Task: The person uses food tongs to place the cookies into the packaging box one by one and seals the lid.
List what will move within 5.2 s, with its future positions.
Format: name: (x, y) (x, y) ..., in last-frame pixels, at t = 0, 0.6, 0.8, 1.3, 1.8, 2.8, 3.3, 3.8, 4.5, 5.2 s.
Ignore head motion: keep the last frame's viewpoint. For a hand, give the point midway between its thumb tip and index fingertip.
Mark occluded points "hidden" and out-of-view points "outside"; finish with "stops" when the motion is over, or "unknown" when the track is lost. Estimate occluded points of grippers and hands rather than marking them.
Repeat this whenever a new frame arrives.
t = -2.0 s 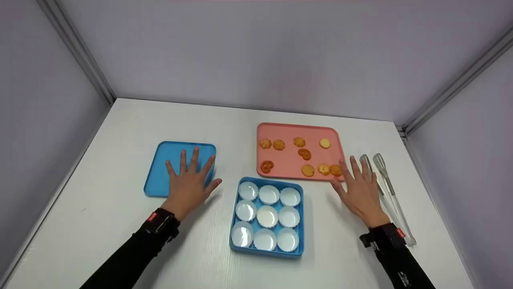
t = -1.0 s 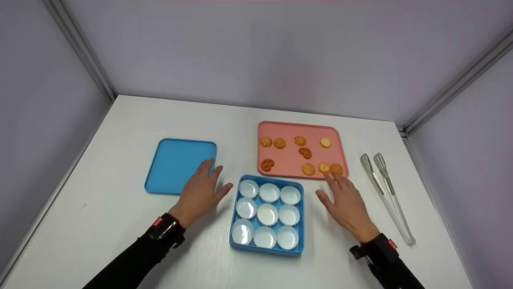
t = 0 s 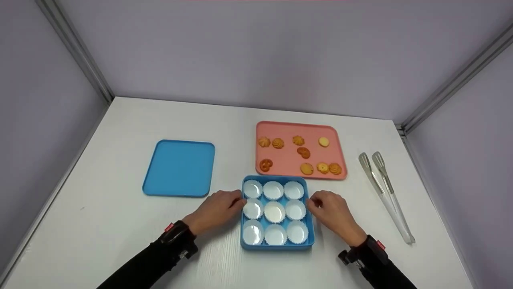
metal food tongs: (387, 196) (387, 196) (387, 196) (387, 196) (388, 194) (387, 184) (362, 176) (333, 164) (319, 158) (316, 158)
left hand: (241, 205) (251, 200) (251, 201) (249, 207) stops
right hand: (308, 204) (314, 201) (317, 198) (370, 176) (383, 189) (380, 180) (354, 174) (323, 164) (308, 159) (305, 160)

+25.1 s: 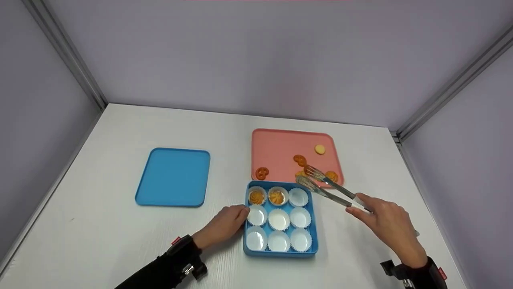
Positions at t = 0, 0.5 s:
golden flower-shaped cookie: (301, 175) (298, 187)

